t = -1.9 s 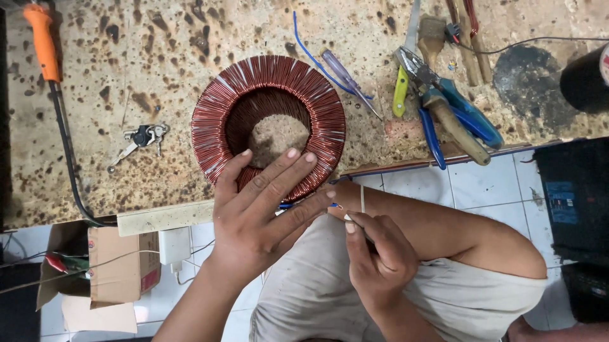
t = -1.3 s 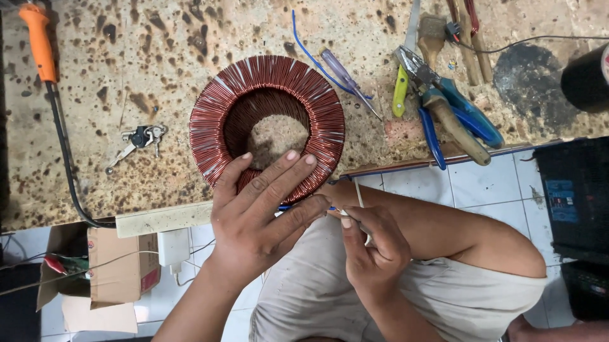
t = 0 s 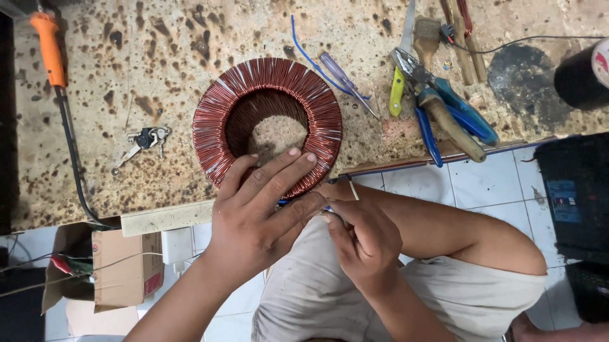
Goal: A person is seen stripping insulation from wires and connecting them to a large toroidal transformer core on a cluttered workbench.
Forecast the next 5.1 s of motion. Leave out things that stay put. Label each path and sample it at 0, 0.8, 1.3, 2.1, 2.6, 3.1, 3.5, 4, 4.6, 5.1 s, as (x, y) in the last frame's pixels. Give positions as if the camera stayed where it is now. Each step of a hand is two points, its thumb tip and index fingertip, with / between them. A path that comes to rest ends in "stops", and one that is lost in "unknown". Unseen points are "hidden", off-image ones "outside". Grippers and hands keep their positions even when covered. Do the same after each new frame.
white insulating sleeve: (354, 192) (352, 192) (341, 198) (337, 248) (323, 223) (322, 254) (328, 275) (321, 284) (322, 251) (314, 244)
blue transformer lead wire: (284, 202) (329, 209) (332, 208) (332, 206) (332, 206) (331, 206) (329, 207) (328, 206) (330, 202) (325, 207)
right hand: (331, 214)/(333, 204) (336, 211)/(329, 211) (344, 216)/(339, 217) (336, 218)/(338, 204) (334, 218)/(338, 205) (344, 217)/(342, 206) (339, 213)/(340, 205) (337, 210)/(334, 212) (339, 211)/(339, 196) (335, 210)/(326, 211)

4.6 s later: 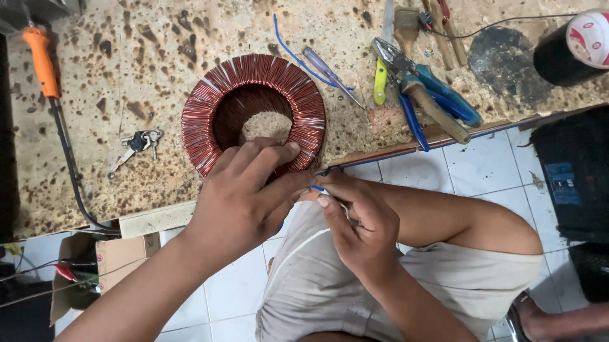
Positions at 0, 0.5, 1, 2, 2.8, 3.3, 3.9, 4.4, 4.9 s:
white insulating sleeve: (312, 237) (305, 232) (303, 235) (314, 280) (305, 241) (322, 258) (323, 250) (306, 233) (315, 228)
right hand: (326, 198)/(325, 183) (323, 198)/(316, 200) (316, 199)/(320, 189) (321, 201)/(312, 209) (321, 189)/(321, 205) (324, 197)/(322, 187) (331, 181)/(322, 202) (328, 181)/(312, 195) (326, 197)/(324, 183)

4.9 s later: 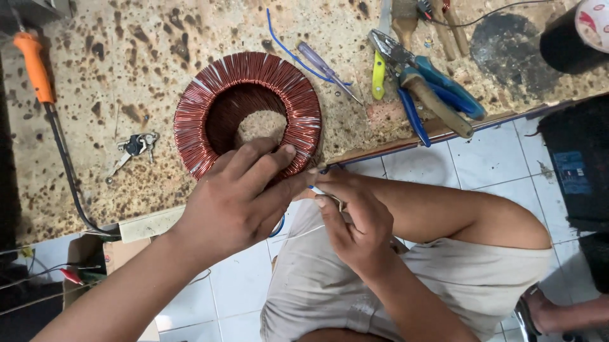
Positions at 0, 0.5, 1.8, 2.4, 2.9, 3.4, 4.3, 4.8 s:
white insulating sleeve: (312, 230) (301, 233) (305, 191) (312, 197) (306, 243) (316, 253) (330, 240) (316, 221)
blue transformer lead wire: (310, 187) hidden (268, 191) hidden hidden hidden hidden hidden
left hand: (293, 192)/(311, 170) (296, 190)/(308, 172) (301, 184)/(280, 158) (298, 196)/(302, 178) stops
right hand: (324, 198)/(321, 184) (320, 185)/(312, 197) (306, 192)/(300, 194) (315, 200)/(308, 194) (319, 187)/(314, 198) (318, 197)/(297, 197) (316, 197)/(296, 203) (321, 193)/(306, 189)

